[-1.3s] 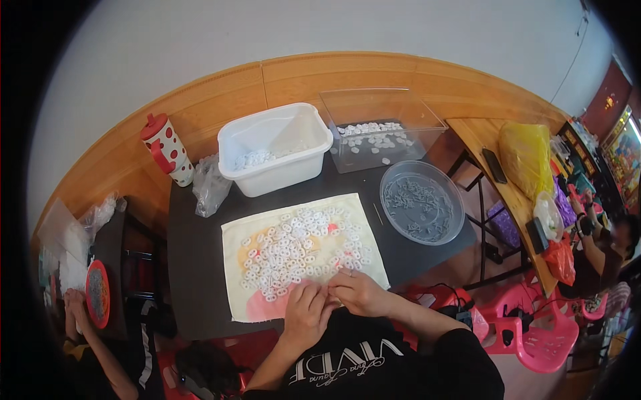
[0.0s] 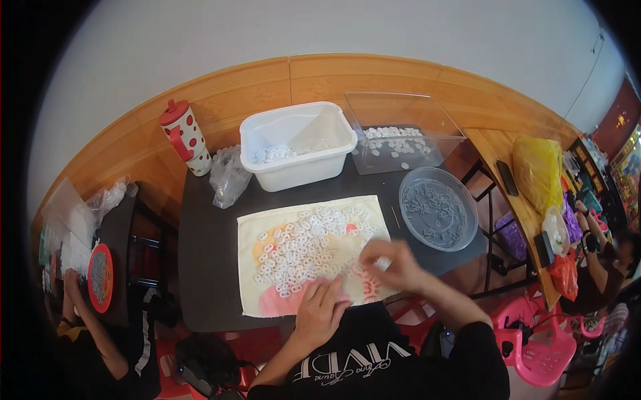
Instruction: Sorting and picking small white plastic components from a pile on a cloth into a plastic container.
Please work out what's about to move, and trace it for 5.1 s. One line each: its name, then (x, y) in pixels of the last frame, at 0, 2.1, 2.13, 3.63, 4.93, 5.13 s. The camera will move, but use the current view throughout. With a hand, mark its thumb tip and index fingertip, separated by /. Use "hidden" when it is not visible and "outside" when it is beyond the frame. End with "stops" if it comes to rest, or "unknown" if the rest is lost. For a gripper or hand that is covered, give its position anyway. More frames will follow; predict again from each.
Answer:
left hand: (347, 302)/(341, 279) (329, 285)/(330, 275) (329, 285)/(330, 275) (318, 289)/(317, 279) (293, 272)/(294, 263) (291, 268)/(292, 264)
right hand: (367, 260)/(368, 257) (443, 217)/(439, 214) (446, 216)/(442, 212) (369, 277)/(366, 273) (366, 287)/(357, 281) (367, 288)/(360, 283)

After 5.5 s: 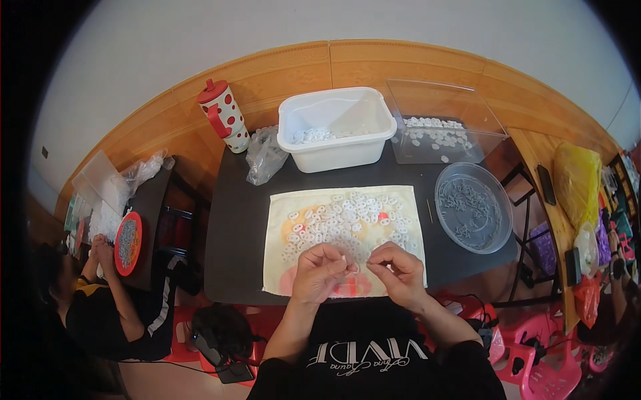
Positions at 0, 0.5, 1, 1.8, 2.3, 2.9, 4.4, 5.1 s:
left hand: (342, 260)/(341, 257) (346, 263)/(347, 256) (349, 265)/(349, 257) (354, 269)/(354, 262) (352, 266)/(353, 260) (354, 264)/(357, 261) (352, 269)/(351, 254) (351, 266)/(347, 245)
right hand: (369, 268)/(371, 265) (363, 268)/(365, 265) (367, 269)/(366, 266) (369, 272)/(366, 271) (363, 274)/(373, 262) (369, 282)/(363, 271) (391, 261)/(395, 257) (363, 261)/(364, 253)

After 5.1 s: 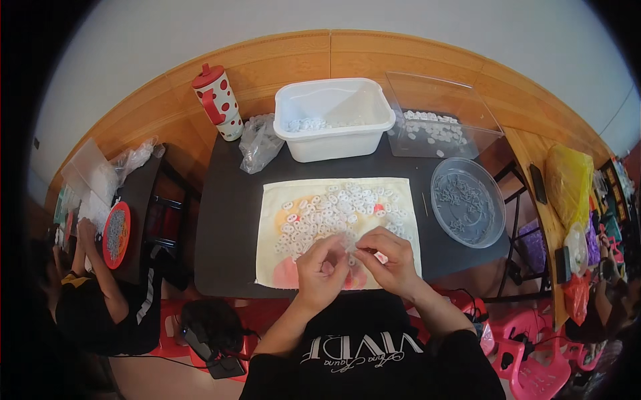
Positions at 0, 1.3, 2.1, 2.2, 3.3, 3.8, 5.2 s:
left hand: (347, 258)/(343, 237) (353, 265)/(352, 260) (349, 263)/(348, 250) (349, 263)/(349, 250) (351, 264)/(350, 249) (353, 267)/(353, 253) (356, 264)/(356, 256)
right hand: (360, 253)/(361, 245) (383, 255)/(382, 249) (367, 264)/(368, 259) stops

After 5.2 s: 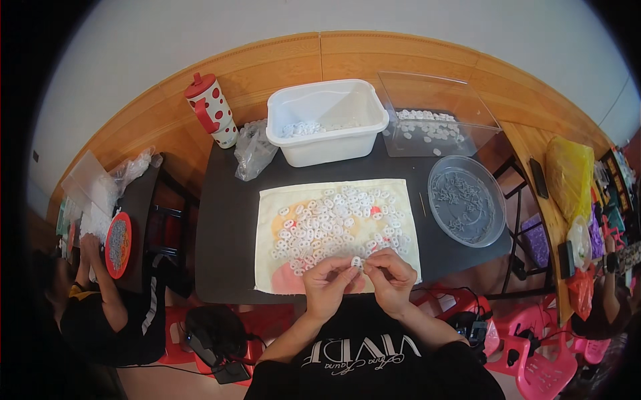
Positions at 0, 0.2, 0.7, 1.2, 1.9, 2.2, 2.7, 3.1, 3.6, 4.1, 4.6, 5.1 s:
small white plastic ring: (357, 262) (357, 260) (356, 262) (351, 260) (352, 262) (343, 256) (346, 259) (351, 262) (351, 262) (356, 268) hidden hidden
left hand: (353, 268)/(353, 260) (353, 267)/(353, 259) (353, 267)/(354, 257) (348, 268)/(348, 255) (347, 270)/(346, 256) (341, 264)/(340, 249) (343, 266)/(343, 252) (349, 271)/(348, 257) (349, 270)/(349, 256) (351, 272)/(352, 257) (344, 280)/(350, 274) (345, 279)/(350, 273)
right hand: (367, 267)/(367, 264) (366, 266)/(366, 263) (366, 266)/(366, 262) (364, 267)/(361, 259) (368, 279)/(364, 271) (369, 271)/(365, 266) (361, 269)/(358, 268) (359, 269)/(358, 268) (364, 266)/(358, 264) (365, 271)/(360, 264) (368, 281)/(360, 275) (367, 283)/(360, 276)

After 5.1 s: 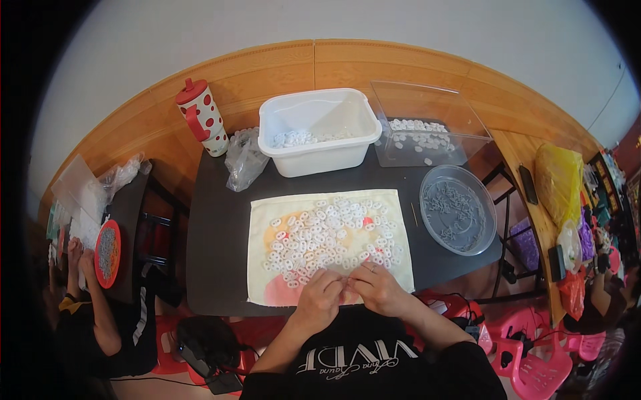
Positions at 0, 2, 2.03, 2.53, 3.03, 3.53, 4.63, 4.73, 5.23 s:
small white plastic ring: hidden hidden hidden hidden hidden (344, 275) (354, 270) (354, 264) (353, 280)
left hand: (338, 290)/(344, 284) (347, 291)/(348, 277) (347, 291)/(348, 278) (344, 289)/(347, 276) (346, 286)/(347, 273) (342, 278)/(343, 269) (344, 278)/(350, 268) (343, 276)/(349, 263) (348, 283)/(350, 261)
right hand: (360, 293)/(353, 287) (366, 252)/(351, 246) (370, 251)/(356, 245) (354, 250)/(341, 241) (368, 259)/(357, 245) (420, 239)/(415, 228) (470, 223)/(466, 220) (450, 233)/(449, 232) (362, 272)/(355, 254)

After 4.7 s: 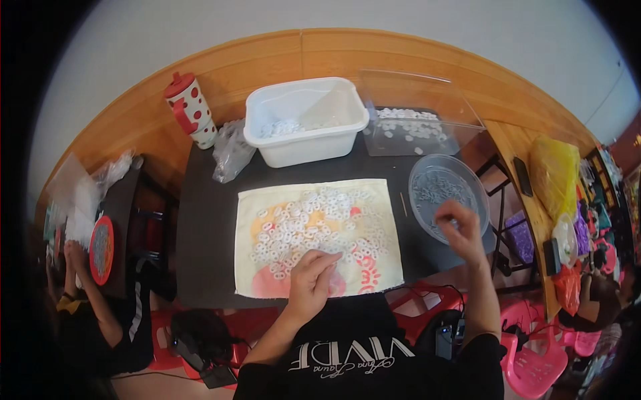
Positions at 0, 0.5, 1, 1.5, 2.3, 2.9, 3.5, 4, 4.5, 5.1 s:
small white plastic ring: (340, 255) (341, 271) (342, 271) (342, 272) (340, 268) (334, 270) (336, 267) (339, 269) stops
right hand: (440, 223)/(439, 222) (349, 263)/(341, 244) (348, 265)/(336, 253) (345, 270)/(332, 257) (414, 232)/(413, 226) (381, 239)/(384, 234) (373, 276)/(369, 269) (368, 270)/(359, 262) (348, 259)/(345, 254) (345, 264)/(341, 261)

